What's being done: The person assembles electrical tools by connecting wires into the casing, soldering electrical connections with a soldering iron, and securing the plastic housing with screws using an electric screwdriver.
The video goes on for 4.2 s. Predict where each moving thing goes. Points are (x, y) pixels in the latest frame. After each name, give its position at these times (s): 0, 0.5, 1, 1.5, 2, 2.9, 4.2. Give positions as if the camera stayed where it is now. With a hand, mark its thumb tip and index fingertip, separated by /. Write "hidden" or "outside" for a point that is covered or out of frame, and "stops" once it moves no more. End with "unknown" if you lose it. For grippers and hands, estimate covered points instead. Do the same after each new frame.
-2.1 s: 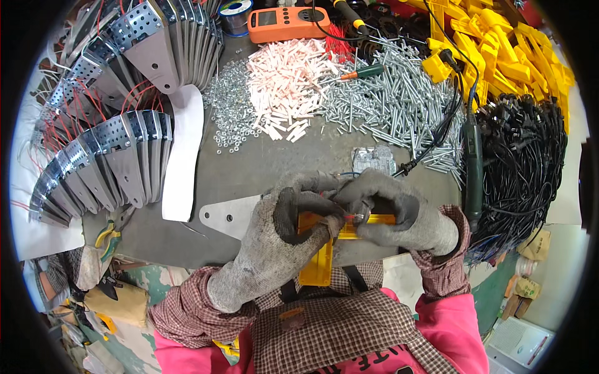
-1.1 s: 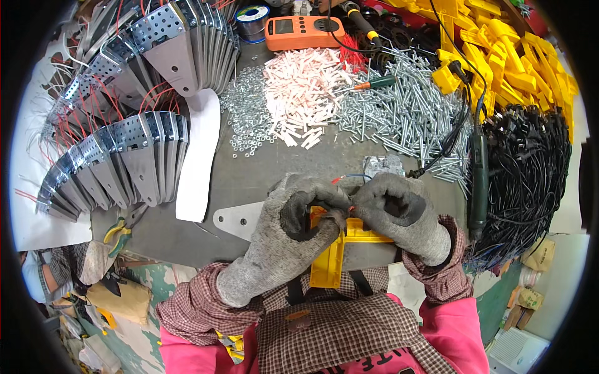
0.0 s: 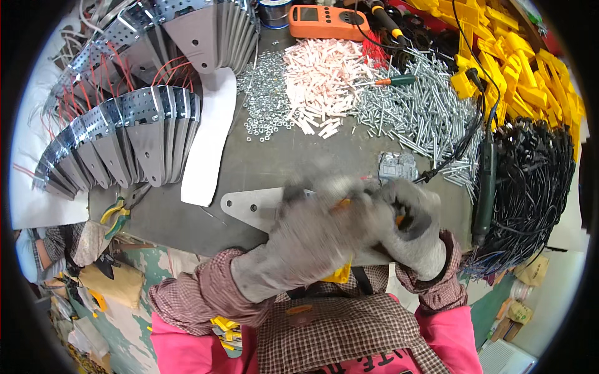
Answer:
yellow casing half with metal heating plate: (341, 269) (348, 255) (342, 221) stops
white paper strip: (211, 137) (211, 137) (211, 137) (210, 130) (325, 121) (327, 147) (327, 147)
black and yellow soldering iron: (387, 22) (387, 22) (387, 22) (387, 22) (468, 79) (433, 103) (442, 117)
strand of solder wire: (212, 214) (212, 214) (243, 202) (280, 187) (322, 171) (372, 186) (376, 214)
left hand: (351, 218)/(374, 212) (352, 218)/(378, 201) (329, 214)/(359, 200) (215, 229)/(228, 209) (319, 175)/(330, 162) (348, 182)/(367, 161) (356, 219)/(375, 187)
right hand: (368, 215)/(374, 202) (365, 212)/(364, 197) (369, 211)/(370, 203) (433, 96)/(433, 73) (497, 59)/(474, 54) (450, 68)/(433, 75) (458, 69)/(438, 76)

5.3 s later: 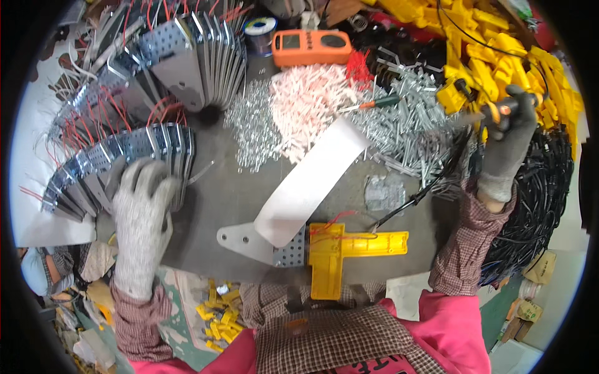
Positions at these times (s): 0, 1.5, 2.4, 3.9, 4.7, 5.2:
yellow casing half with metal heating plate: (325, 247) (339, 254) (337, 250) (313, 220) (316, 264) (323, 230)
black and yellow soldering iron: (498, 110) (368, 45) stops
small green and orange screwdriver: (380, 102) (380, 102) (380, 102) (371, 227) (404, 161) (416, 131)
black power cord: (416, 196) (416, 196) (416, 196) (416, 196) (416, 196) (431, 184)
left hand: (167, 206)/(183, 179) (329, 247)/(340, 223) (325, 254)/(340, 234) (319, 263)/(328, 241) (420, 196)/(440, 123) (334, 262)/(332, 216)
right hand: (516, 101)/(504, 88) (373, 239)/(366, 230) (359, 204)/(361, 196) (336, 227)/(349, 222) (318, 213)/(313, 182) (425, 200)/(424, 189)

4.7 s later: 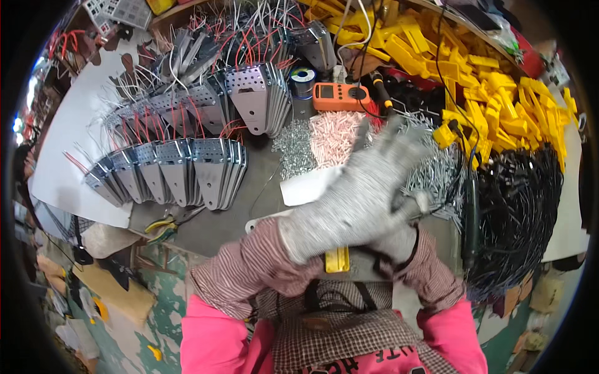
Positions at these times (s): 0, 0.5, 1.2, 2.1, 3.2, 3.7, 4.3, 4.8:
yellow casing half with metal heating plate: (337, 257) (345, 230) (338, 229) (337, 227) (330, 229) (328, 232) (335, 227) (327, 229)
small green and orange screwdriver: (407, 178) (419, 157) stops
yellow plastic housing cover: hidden hidden hidden hidden hidden (459, 105) (479, 196) (359, 238)
black power cord: (445, 201) (432, 202) stops
left hand: (416, 199)/(427, 147) (351, 259)/(352, 221) (333, 259)/(336, 241) (344, 280)/(348, 244) (336, 277)/(341, 250) (337, 278)/(338, 250) (348, 279)/(342, 252) (339, 276)/(341, 254)
right hand: (341, 217)/(339, 193) (427, 216)/(426, 207) (409, 227)/(401, 212) (360, 237)/(347, 218) (465, 111)/(470, 107) (467, 119)/(466, 101) (451, 188)/(451, 175) (365, 234)/(366, 209)

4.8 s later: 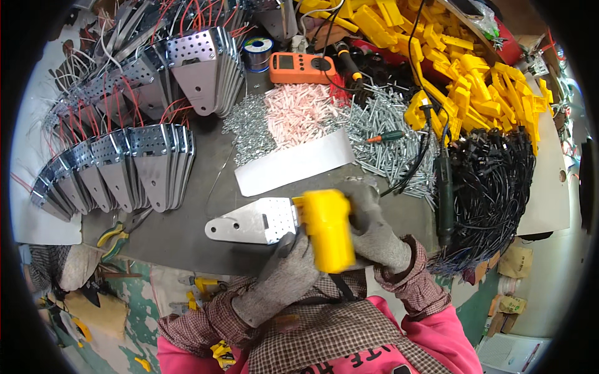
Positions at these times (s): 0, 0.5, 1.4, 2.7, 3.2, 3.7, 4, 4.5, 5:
yellow casing half with metal heating plate: (292, 217) (277, 211) (284, 222) stops
yellow plastic housing cover: (329, 224) (313, 218) (307, 220) stops
left hand: (311, 265)/(310, 242) (306, 271)/(316, 227) (288, 145)/(289, 133) (298, 266)/(314, 251) (293, 285)/(313, 267) (305, 132)/(309, 115) (319, 133)/(322, 116) (316, 153)/(310, 143) (316, 148)/(308, 141)
right hand: (336, 220)/(334, 192) (337, 189)/(332, 175) (340, 124)/(340, 112) (338, 261)/(333, 248) (334, 270)/(325, 260) (357, 153)/(353, 145) (355, 146)/(353, 135) (350, 154)/(350, 146) (357, 136)/(362, 132)

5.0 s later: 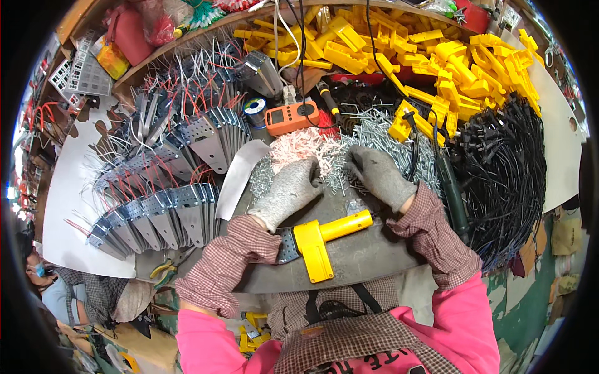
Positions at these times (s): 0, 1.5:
left hand: (317, 183)/(310, 178) (316, 211)/(317, 202)
right hand: (349, 164)/(354, 159) (361, 239)/(357, 218)

